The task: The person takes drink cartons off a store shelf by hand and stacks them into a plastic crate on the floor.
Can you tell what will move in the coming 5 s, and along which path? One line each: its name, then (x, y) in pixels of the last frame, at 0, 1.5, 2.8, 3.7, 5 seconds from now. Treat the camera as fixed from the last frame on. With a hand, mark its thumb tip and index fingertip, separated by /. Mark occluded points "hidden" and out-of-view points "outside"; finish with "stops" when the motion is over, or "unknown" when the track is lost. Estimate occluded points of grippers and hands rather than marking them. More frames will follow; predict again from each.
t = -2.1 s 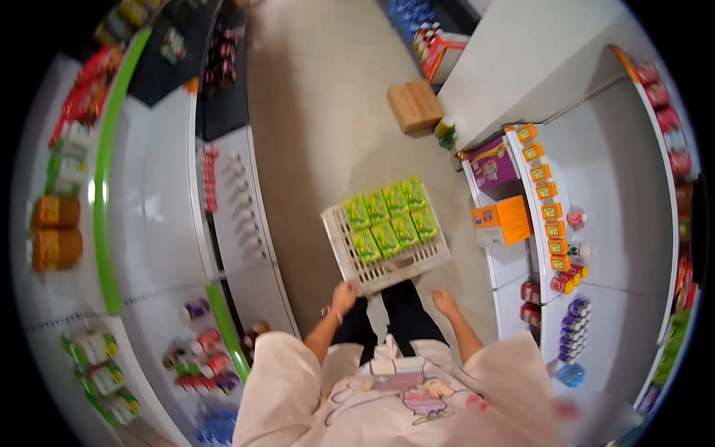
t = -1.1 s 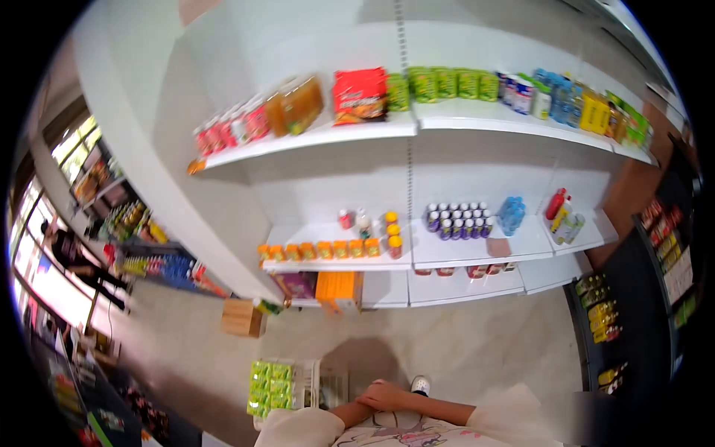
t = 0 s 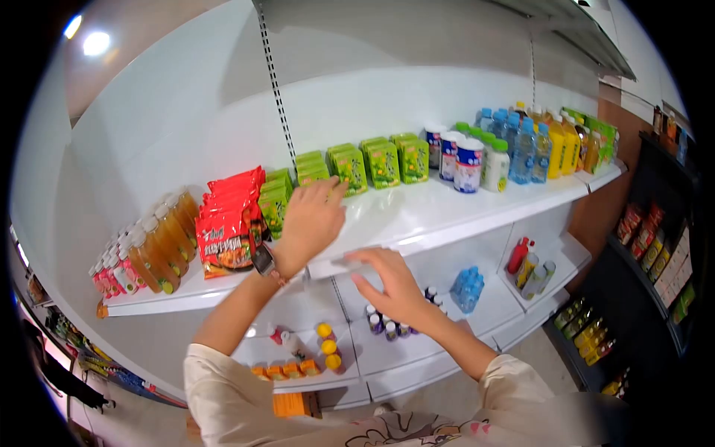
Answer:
green drink carton: (315, 179) (368, 442) outside outside outside
left hand: (341, 211)/(342, 186) outside outside outside outside
right hand: (359, 281)/(354, 258) outside/(348, 440) outside outside outside

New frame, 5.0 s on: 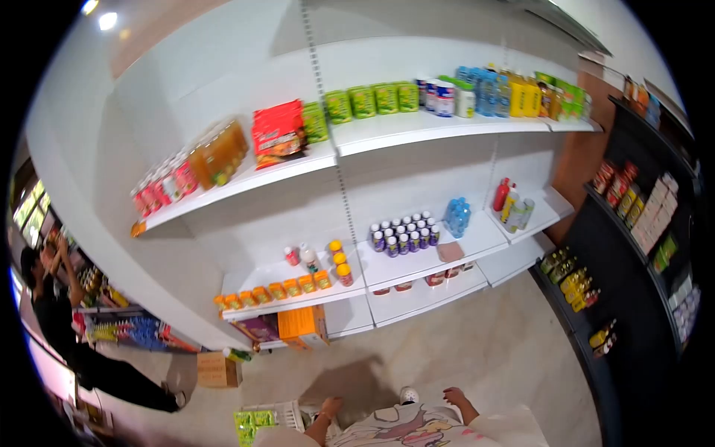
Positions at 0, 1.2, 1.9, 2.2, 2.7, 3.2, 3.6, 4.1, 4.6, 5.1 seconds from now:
green drink carton: (387, 98) (387, 98) (402, 102) (437, 135) (475, 215) (484, 363) (446, 442) outside (288, 423) (282, 420)
left hand: (343, 401)/(344, 398) (395, 109)/(394, 97) (403, 108)/(401, 92) (430, 129)/(416, 114) (463, 202)/(471, 200) (505, 402)/(500, 394) outside outside (283, 431)/(289, 434) (281, 437)/(283, 436)
right hand: (442, 396)/(440, 393) (418, 113)/(412, 107) (421, 116)/(422, 101) (444, 134)/(443, 115) (485, 188)/(473, 184) (498, 320)/(491, 322) (456, 422)/(436, 415) outside/(266, 442) (279, 417)/(284, 417) (274, 408)/(274, 408)

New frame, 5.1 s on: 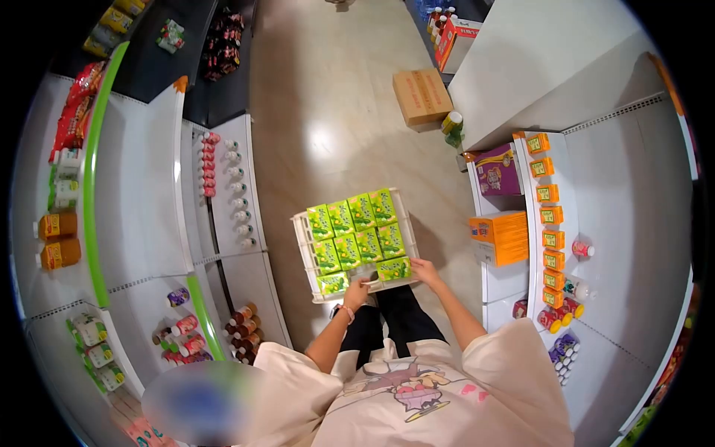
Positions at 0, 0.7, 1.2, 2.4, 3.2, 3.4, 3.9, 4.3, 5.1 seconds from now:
left hand: (369, 285)/(369, 280) (312, 321)/(313, 316) (386, 310)/(387, 301) unknown
right hand: (410, 266)/(409, 258) (381, 319)/(381, 315) (409, 400)/(414, 394) outside unknown

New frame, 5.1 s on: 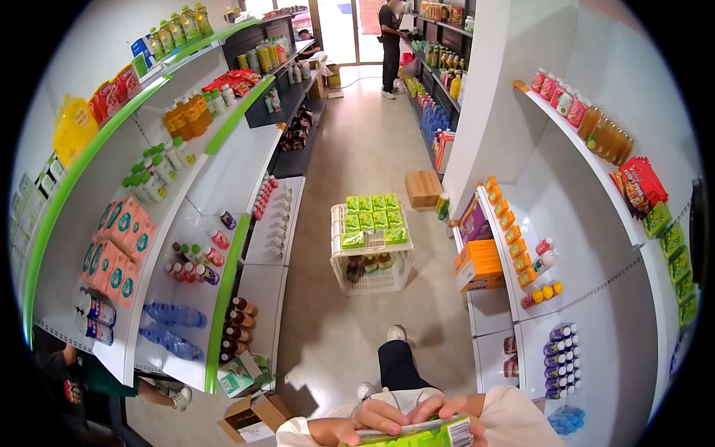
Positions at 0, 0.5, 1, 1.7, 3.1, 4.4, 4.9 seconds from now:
green drink carton: (416, 436) (448, 250) (402, 210) (367, 232) hidden hidden hidden
left hand: outside/(336, 431) (175, 267)/(172, 255) (339, 208)/(356, 212) (362, 216)/(361, 224) (438, 264)/(443, 260) (437, 360)/(435, 359) (451, 342)/(450, 341)
right hand: outside/(475, 437) (493, 262)/(498, 230) (417, 194)/(420, 184) (370, 222)/(377, 226) (433, 319)/(434, 322) (364, 348)/(359, 347) (383, 375)/(384, 377)

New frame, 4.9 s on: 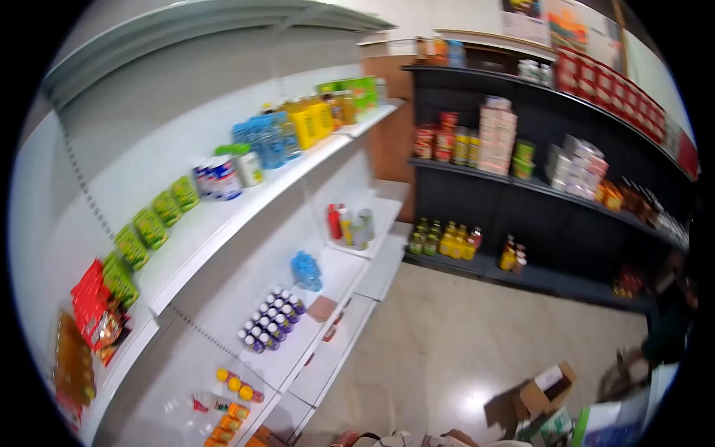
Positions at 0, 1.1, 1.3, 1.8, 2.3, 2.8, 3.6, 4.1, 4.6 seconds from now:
green drink carton: (151, 229) (151, 229) (153, 221) (183, 223) (341, 308) (463, 407) outside outside outside
left hand: (357, 433)/(356, 433) (160, 230)/(152, 214) (152, 228)/(142, 210) (187, 232)/(177, 216) (364, 300)/(351, 318) (469, 402)/(464, 422) outside outside outside
right hand: (443, 437)/(442, 435) (202, 253)/(198, 250) (187, 233)/(182, 224) (212, 219)/(199, 192) (359, 309)/(321, 311) (465, 403)/(442, 423) outside outside outside

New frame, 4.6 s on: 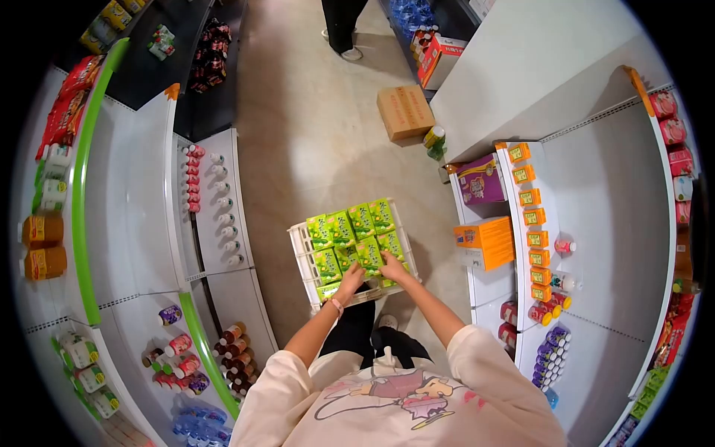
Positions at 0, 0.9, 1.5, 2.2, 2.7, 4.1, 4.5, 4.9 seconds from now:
green drink carton: (661, 367) (661, 367) (661, 367) (658, 370) (629, 426) outside outside (352, 354)
left hand: (365, 269)/(357, 261) (397, 311)/(394, 311) (519, 396)/(521, 394) unknown
right hand: (375, 266)/(378, 252) (457, 363)/(456, 361) (481, 422)/(483, 418) unknown

